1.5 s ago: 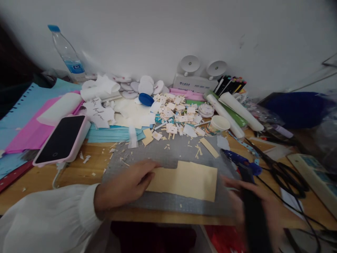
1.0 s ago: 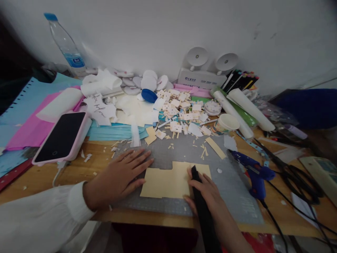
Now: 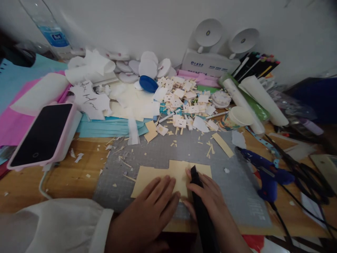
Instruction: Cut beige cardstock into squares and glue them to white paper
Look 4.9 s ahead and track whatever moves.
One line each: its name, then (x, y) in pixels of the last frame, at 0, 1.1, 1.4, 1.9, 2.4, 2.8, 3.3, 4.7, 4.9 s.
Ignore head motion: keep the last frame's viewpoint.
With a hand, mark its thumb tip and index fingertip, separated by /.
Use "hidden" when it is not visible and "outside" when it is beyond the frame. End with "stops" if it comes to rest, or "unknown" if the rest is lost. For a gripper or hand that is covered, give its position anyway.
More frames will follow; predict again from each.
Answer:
black craft knife: (203, 212) (193, 198) (192, 199) (191, 202) (191, 200) (195, 200) (197, 202) stops
left hand: (174, 246)/(180, 195) (175, 217)/(178, 191) (174, 216)/(177, 190) (173, 212)/(177, 192) (173, 210)/(177, 192) (171, 212)/(175, 192) (171, 212)/(176, 194) (170, 214)/(176, 195) (171, 215)/(176, 195)
right hand: (187, 195)/(186, 186) (182, 182)/(175, 176) (181, 182)/(175, 176) (182, 185)/(174, 179) (182, 185)/(175, 179) (184, 186)/(179, 179) stops

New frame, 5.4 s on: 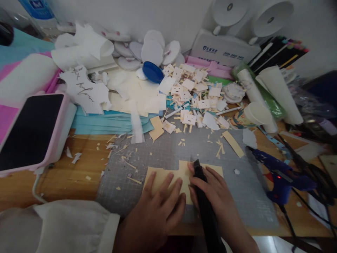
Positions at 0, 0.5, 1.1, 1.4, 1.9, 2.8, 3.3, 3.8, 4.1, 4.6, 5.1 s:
black craft knife: (206, 209) (206, 209) (206, 210) (207, 210) (276, 203) (239, 183) (240, 182) (243, 184) (244, 181) (249, 177) (255, 179)
right hand: (193, 188)/(188, 181) (193, 186)/(187, 178) (194, 186)/(186, 179) (194, 184)/(187, 178) (217, 176)/(209, 168) (196, 175)/(203, 171) (195, 174)/(203, 173) (196, 174)/(205, 175) (201, 171)/(210, 174) (207, 169)/(217, 173) (208, 171)/(217, 175)

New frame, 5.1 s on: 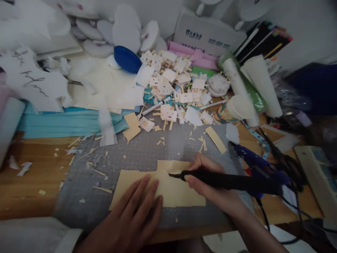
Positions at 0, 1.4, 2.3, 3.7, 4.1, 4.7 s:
black craft knife: (232, 183) (265, 193) (294, 219) outside outside (228, 217)
large beige cardstock sheet: (161, 187) (161, 187) (161, 187) outside (82, 58) (96, 71)
beige cardstock strip: hidden hidden hidden (219, 230) (198, 211) (176, 180)
left hand: (154, 223)/(160, 199) (152, 224)/(161, 199) (152, 231)/(161, 200) unknown
right hand: (186, 175)/(195, 178) (214, 177)/(221, 182) (232, 184)/(238, 186) (273, 243)/(289, 223) (233, 213)/(243, 202) (201, 178)/(209, 175)

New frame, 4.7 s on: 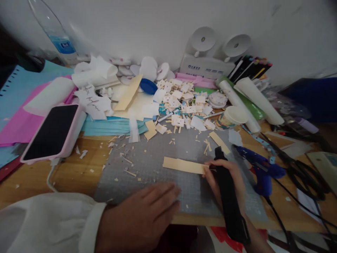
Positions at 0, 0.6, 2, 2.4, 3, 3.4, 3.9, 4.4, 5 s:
black craft knife: (229, 195) (223, 182) (246, 199) (239, 199) (218, 201) (215, 205) (210, 206) (206, 208) (202, 210)
left hand: (167, 223)/(181, 205) (175, 217)/(178, 187) (174, 214)/(178, 175) (174, 217)/(178, 176) (173, 219)/(178, 175) (173, 218)/(175, 173) stops
right hand: (205, 166)/(212, 164) (202, 167)/(208, 165) (224, 167)/(225, 157) (207, 172)/(194, 161) (184, 165)/(188, 163) (182, 167)/(185, 163) (179, 166)/(183, 164) (180, 169)/(182, 168) (180, 170)/(181, 170)

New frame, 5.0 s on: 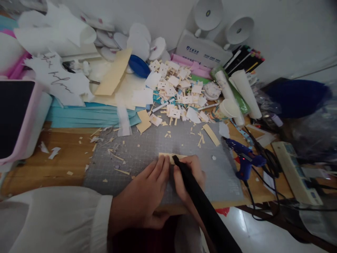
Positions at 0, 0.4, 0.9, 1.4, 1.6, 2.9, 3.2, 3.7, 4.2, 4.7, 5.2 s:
black craft knife: (203, 205) (203, 207) (208, 214) (229, 199) (222, 195) (223, 177) (208, 168) (228, 166) (226, 174) (211, 165) (211, 165)
beige cardstock strip: (180, 158) (180, 158) (180, 158) (180, 158) (180, 158) (180, 158) (180, 159) (199, 153) (197, 165) (186, 160) (185, 159)
small beige cardstock square: hidden hidden hidden hidden hidden hidden hidden (165, 158) (157, 143) (154, 136) (154, 136)
left hand: (170, 214)/(171, 168) (170, 214)/(171, 168) (170, 213)/(169, 168) (168, 207)/(172, 167) (169, 208)/(176, 173) (164, 216)/(179, 184) (164, 216)/(179, 184) (164, 217)/(179, 185) (160, 195)/(170, 162) (188, 232)/(193, 207) (187, 216)/(187, 175)
right hand: (178, 166)/(180, 166) (180, 170)/(180, 171) (182, 180)/(183, 181) (202, 166)/(204, 157) (211, 166)/(208, 155) (209, 168)/(208, 154) (199, 166)/(195, 156) (214, 159)/(211, 157) (209, 166)/(210, 165) (196, 160)/(196, 157) (196, 158)/(196, 155)

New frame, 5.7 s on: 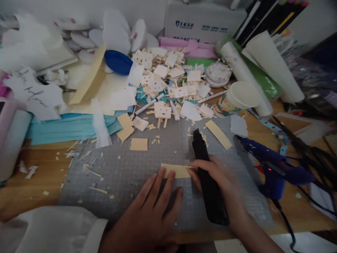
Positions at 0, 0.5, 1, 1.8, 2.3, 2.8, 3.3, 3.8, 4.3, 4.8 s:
black craft knife: (210, 180) (216, 180) (295, 221) (236, 237) (229, 239) (227, 241) (219, 248) outside outside (263, 248)
left hand: (181, 241)/(179, 191) (179, 244)/(180, 191) (173, 249)/(181, 191) (174, 249)/(178, 184) (175, 248)/(177, 183) (176, 250)/(176, 184) (176, 247)/(177, 184) (177, 250)/(178, 186) (175, 247)/(176, 187) (165, 181)/(170, 177)
right hand: (191, 171)/(189, 166) (197, 169)/(195, 160) (276, 200)/(249, 159) (190, 178)/(196, 173) (188, 183)/(189, 177) (185, 183)/(187, 176) (185, 187)/(184, 186) (186, 195)/(183, 189) (203, 205)/(207, 203) (221, 191)/(225, 178)

